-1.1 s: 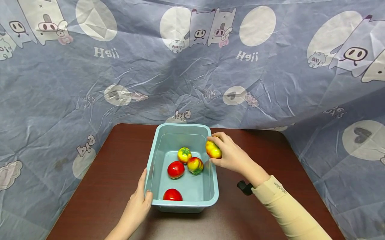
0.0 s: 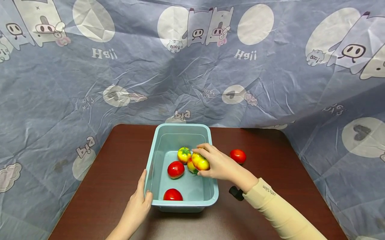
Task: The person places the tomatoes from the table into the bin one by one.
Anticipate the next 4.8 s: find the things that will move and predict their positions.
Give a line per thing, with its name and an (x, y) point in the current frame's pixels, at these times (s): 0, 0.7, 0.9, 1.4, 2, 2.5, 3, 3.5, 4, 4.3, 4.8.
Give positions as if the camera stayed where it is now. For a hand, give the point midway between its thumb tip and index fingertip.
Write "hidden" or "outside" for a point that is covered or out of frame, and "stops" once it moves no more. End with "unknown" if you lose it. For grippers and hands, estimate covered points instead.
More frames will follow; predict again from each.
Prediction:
red and yellow tomato: (200, 161) (174, 180) stops
right hand: (200, 162) (199, 164) (204, 159) (224, 155) (232, 158) (235, 156) (238, 156) (238, 155) (238, 154) (236, 155) (236, 156)

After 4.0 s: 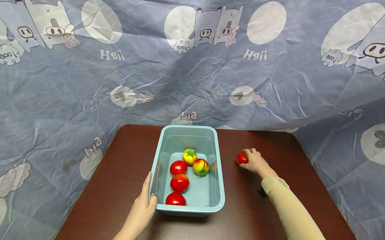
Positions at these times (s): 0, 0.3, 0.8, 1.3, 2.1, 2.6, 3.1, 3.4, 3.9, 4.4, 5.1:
red and yellow tomato: (243, 159) (242, 159) (242, 160) (242, 161) (244, 160) (239, 154) (232, 149) (228, 149) (219, 154) (211, 160) (207, 166)
right hand: (246, 158) (244, 159) (243, 160) (244, 161) (246, 159) (242, 152) (235, 147) (229, 148) (220, 153) (212, 160) (208, 167)

